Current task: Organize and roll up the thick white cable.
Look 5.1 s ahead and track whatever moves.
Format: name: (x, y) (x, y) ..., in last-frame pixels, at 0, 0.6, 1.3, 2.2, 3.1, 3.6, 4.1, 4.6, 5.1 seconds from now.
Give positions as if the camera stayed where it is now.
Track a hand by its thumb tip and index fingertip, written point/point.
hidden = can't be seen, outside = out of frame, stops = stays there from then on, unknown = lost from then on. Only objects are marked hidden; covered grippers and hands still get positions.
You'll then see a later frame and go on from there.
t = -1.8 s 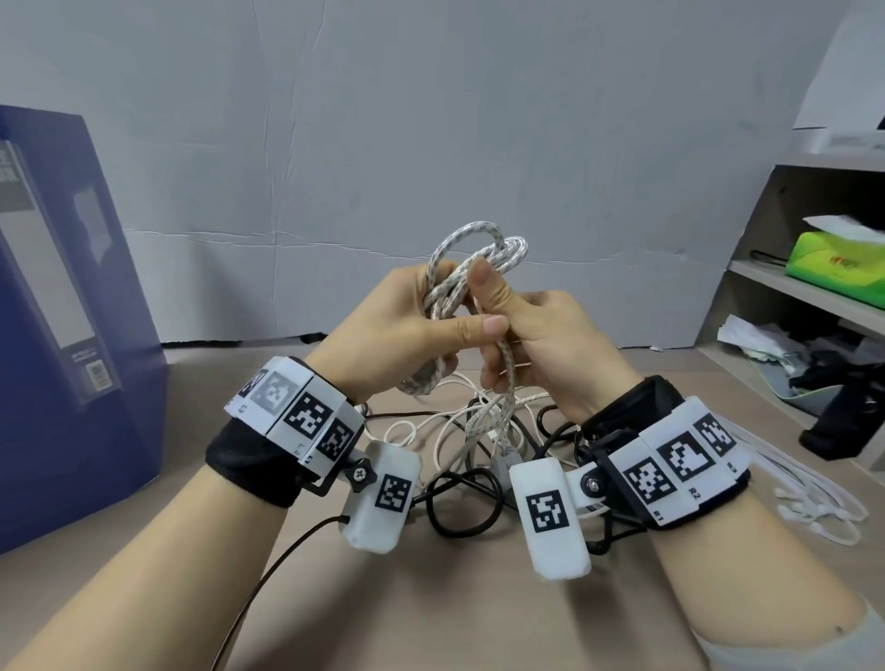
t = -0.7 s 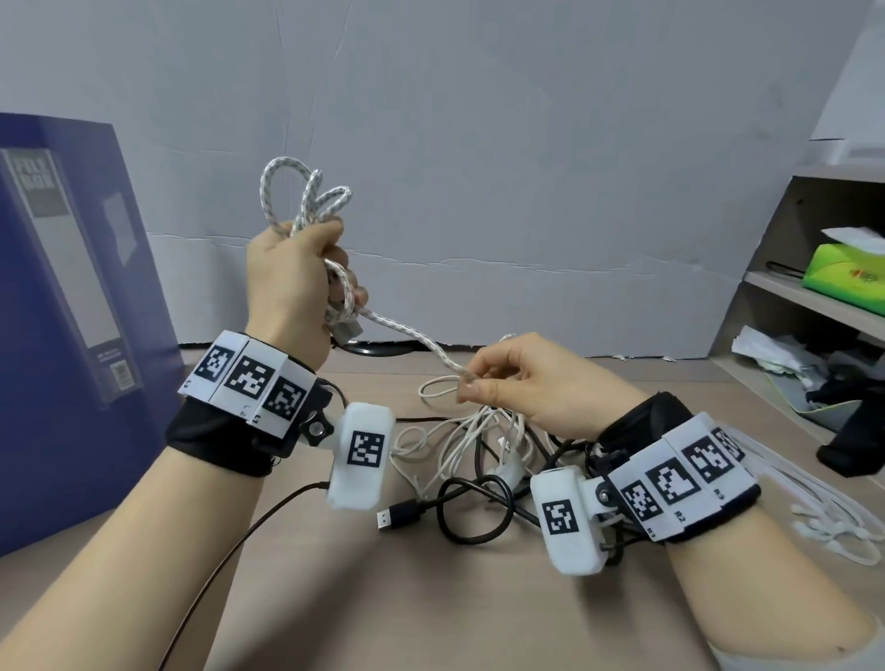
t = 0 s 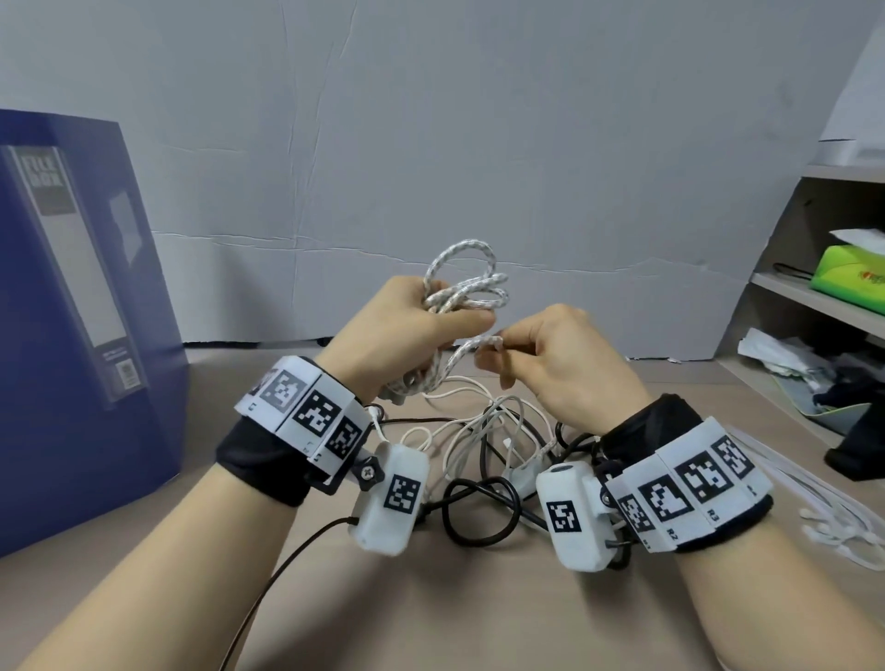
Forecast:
thick white braided cable: (449, 307) (463, 322) (440, 296) (462, 300) (348, 242) (306, 227) (452, 290) (453, 301) (427, 276)
left hand: (500, 314)/(469, 333) (500, 376)/(499, 357) (444, 313)/(461, 299) (518, 302)/(491, 331) (373, 209)/(372, 230) (344, 180)/(323, 214) (513, 307)/(487, 309) (510, 332)/(506, 312) (458, 298)/(457, 290)
right hand: (470, 353)/(501, 385) (460, 364)/(471, 358) (533, 318)/(533, 330) (482, 331)/(474, 355) (489, 328)/(486, 351) (475, 357)/(474, 383) (498, 304)/(479, 318) (502, 297)/(493, 306) (489, 323)/(492, 293)

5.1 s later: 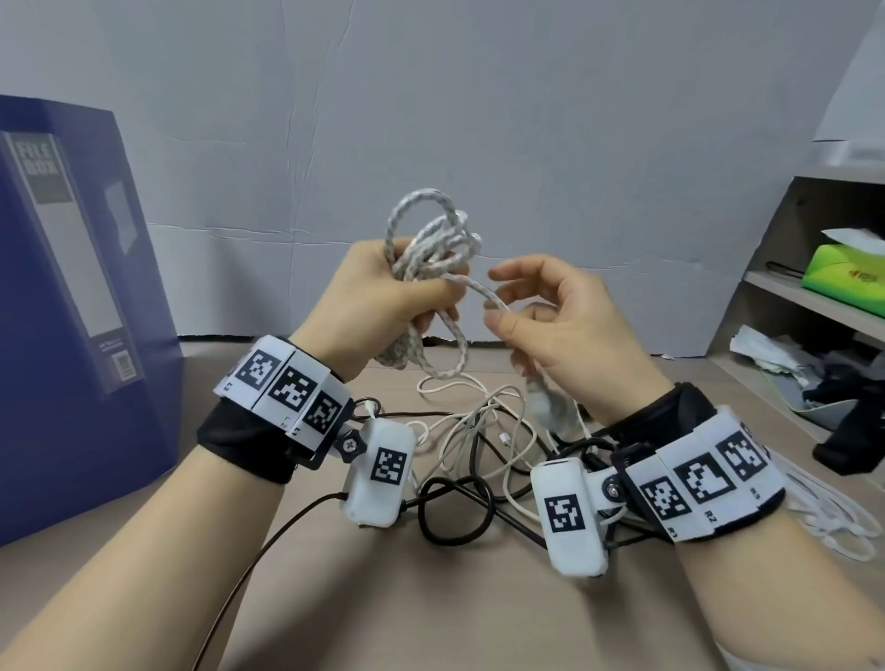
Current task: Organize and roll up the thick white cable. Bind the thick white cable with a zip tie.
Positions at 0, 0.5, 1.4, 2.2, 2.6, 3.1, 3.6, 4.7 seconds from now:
thick white braided cable: (426, 270) (406, 261) (461, 308) (558, 286) (660, 327) (662, 317) (635, 292) (463, 300)
bunch of white zip ties: (827, 504) (827, 504) (827, 504) (827, 504) (793, 462) (794, 471) (789, 442) (540, 520)
left hand: (457, 292)/(456, 284) (441, 260)/(449, 246) (515, 321)/(487, 346) (602, 264)/(605, 293) (706, 321)/(696, 349) (713, 297)/(720, 330) (683, 271)/(678, 301) (511, 281)/(487, 321)
right hand: (487, 317)/(490, 287) (501, 302)/(486, 331) (515, 309)/(505, 332) (661, 365)/(672, 350) (777, 487)/(819, 485) (801, 502)/(819, 505) (805, 477)/(812, 474) (548, 506)/(544, 500)

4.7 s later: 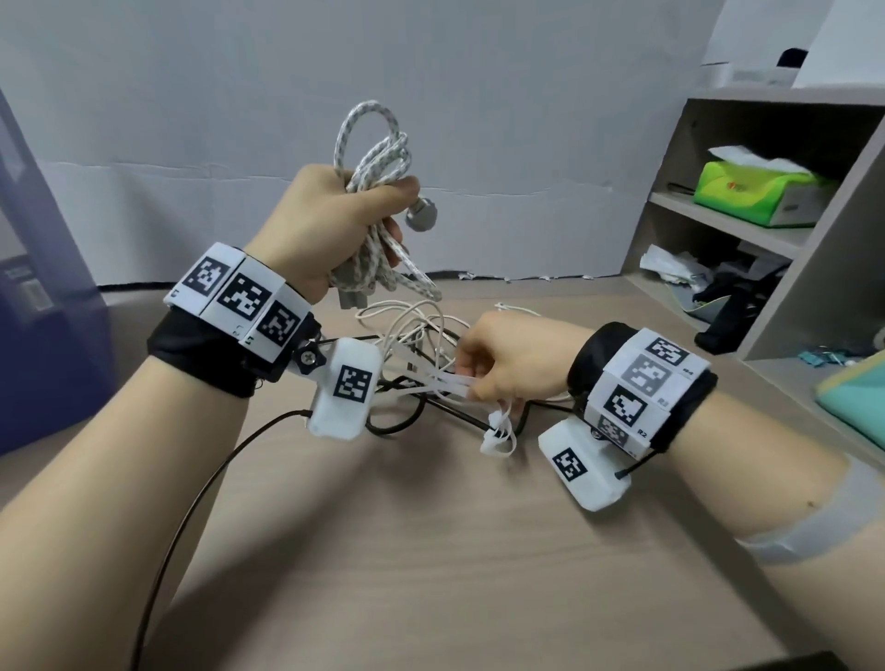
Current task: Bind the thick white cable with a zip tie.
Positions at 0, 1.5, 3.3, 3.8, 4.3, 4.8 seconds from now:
thick white braided cable: (376, 205) (364, 181) (375, 283) (390, 323) (395, 287) (392, 307)
bunch of white zip ties: (456, 390) (435, 466) stops
single white zip tie: hidden (445, 418) (345, 214) (404, 250) (413, 191) (389, 200)
left hand: (419, 185)/(400, 224) (415, 156)/(396, 191) (382, 247)/(387, 257) (437, 288)/(435, 268) (391, 235)/(399, 211) (418, 248)/(416, 227)
right hand: (471, 390)/(467, 385) (461, 405)/(475, 422) (354, 228)/(358, 241) (380, 204)/(385, 234) (417, 184)/(414, 226) (391, 185)/(386, 223)

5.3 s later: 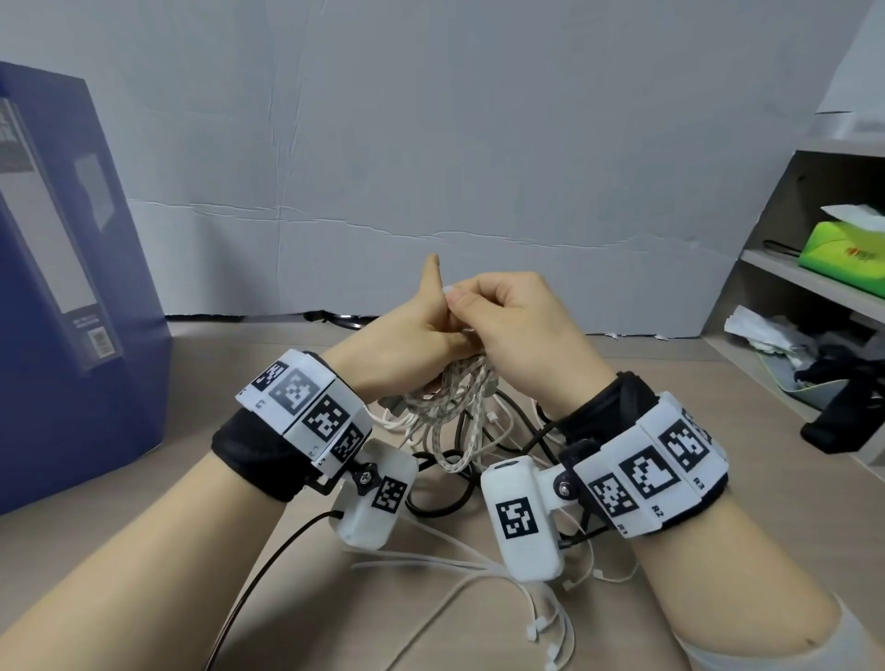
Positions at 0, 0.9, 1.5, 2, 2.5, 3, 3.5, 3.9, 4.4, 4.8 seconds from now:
thick white braided cable: (454, 387) (473, 359) (459, 374) (459, 375) (457, 379) (460, 382) (451, 384) (449, 385) (452, 393) (441, 364)
single white zip tie: (465, 260) (482, 245) (488, 291) (487, 291) (484, 298) (474, 307) (483, 306) (467, 295) (469, 314) (461, 293)
left hand: (479, 332)/(428, 254) (483, 277)/(487, 321) (474, 286)/(455, 328) (468, 288)/(470, 319) (465, 291)/(460, 329) (461, 314)/(469, 342) (481, 291)/(471, 333) (482, 309)/(485, 327) (473, 321)/(489, 337) (447, 301)/(473, 292)
right hand: (444, 286)/(443, 327) (482, 248)/(463, 270) (479, 282)/(483, 313) (478, 282)/(479, 308) (473, 293)/(480, 319) (464, 307)/(473, 330) (469, 295)/(456, 313) (469, 300)/(473, 302) (465, 302)/(474, 333) (486, 281)/(497, 322)

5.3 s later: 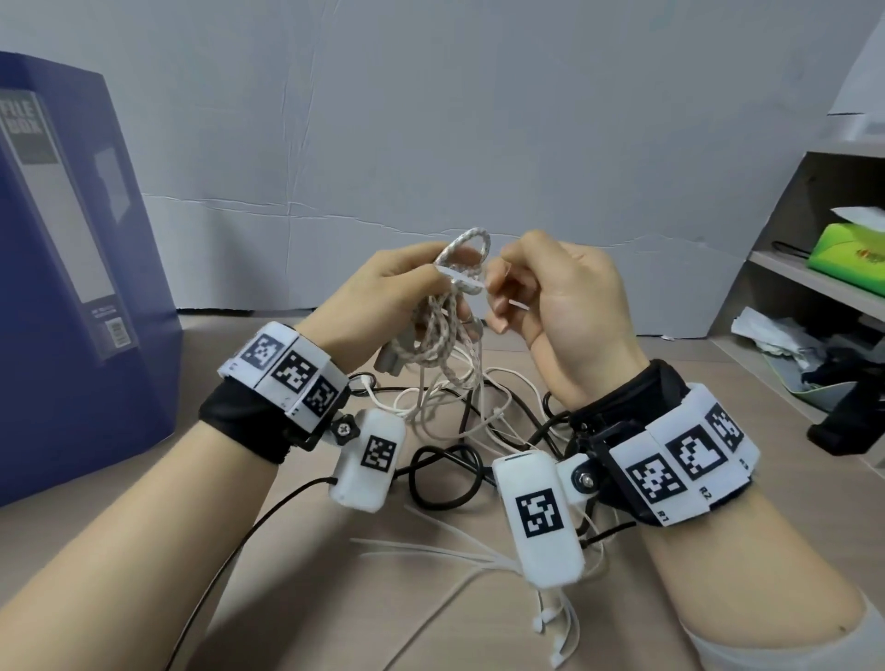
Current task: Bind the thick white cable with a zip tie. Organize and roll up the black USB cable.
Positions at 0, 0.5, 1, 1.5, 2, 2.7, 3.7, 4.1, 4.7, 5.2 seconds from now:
thick white braided cable: (445, 307) (466, 315) (443, 362) (468, 263) (459, 246) (458, 245) (325, 334) (287, 390) (231, 414) (231, 414)
single white zip tie: (473, 282) (469, 257) (472, 263) (474, 270) (444, 278) (479, 263) (380, 353) (316, 454) (342, 477) (342, 477)
black USB cable: (448, 476) (448, 476) (448, 476) (448, 476) (448, 476) (448, 476) (448, 476) (445, 481) (456, 434) (478, 368)
left hand: (451, 285)/(483, 269) (494, 259)/(516, 272) (473, 312)/(489, 333) (487, 275)/(517, 220) (448, 292)/(482, 186) (468, 253)/(463, 170) (361, 314)/(344, 258) (294, 397)/(318, 341) (344, 357)/(363, 345) (471, 350)/(468, 360)
right hand: (502, 259)/(508, 286) (477, 232)/(500, 295) (457, 279)/(483, 334) (474, 265)/(511, 314) (451, 284)/(484, 328) (482, 265)/(515, 312) (422, 370)/(444, 393) (447, 458)/(447, 444) (468, 411)/(453, 406) (499, 356)/(481, 329)

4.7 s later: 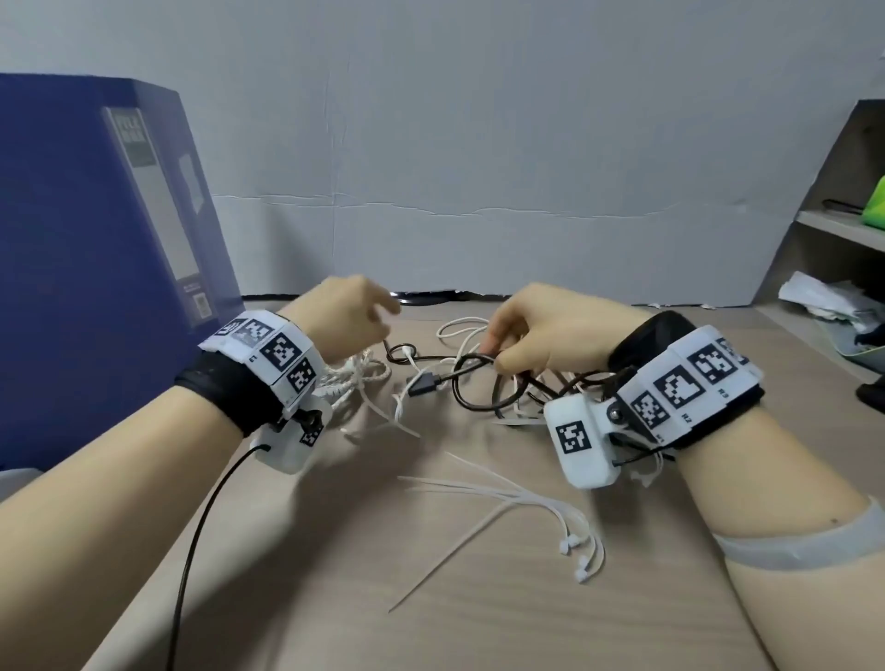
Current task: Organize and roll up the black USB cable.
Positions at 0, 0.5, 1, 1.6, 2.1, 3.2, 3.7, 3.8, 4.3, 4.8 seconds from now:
black USB cable: (487, 383) (506, 324) (470, 258) (507, 255) (485, 255) (428, 204) (434, 194) (431, 195) (418, 201) (471, 265)
left hand: (387, 324)/(404, 314) (500, 311)/(498, 322) (429, 275)/(420, 300) (513, 314)/(511, 305) (529, 290)/(528, 283) (456, 167)/(467, 199) (474, 161)/(521, 186) unknown
right hand: (498, 366)/(485, 361) (526, 314)/(509, 291) (550, 269)/(553, 277) (550, 196)/(546, 248) (518, 221)/(516, 224) (492, 337)/(492, 349) (463, 349)/(458, 330) (451, 343)/(470, 353) (507, 281)/(498, 284) (524, 228)/(515, 226)

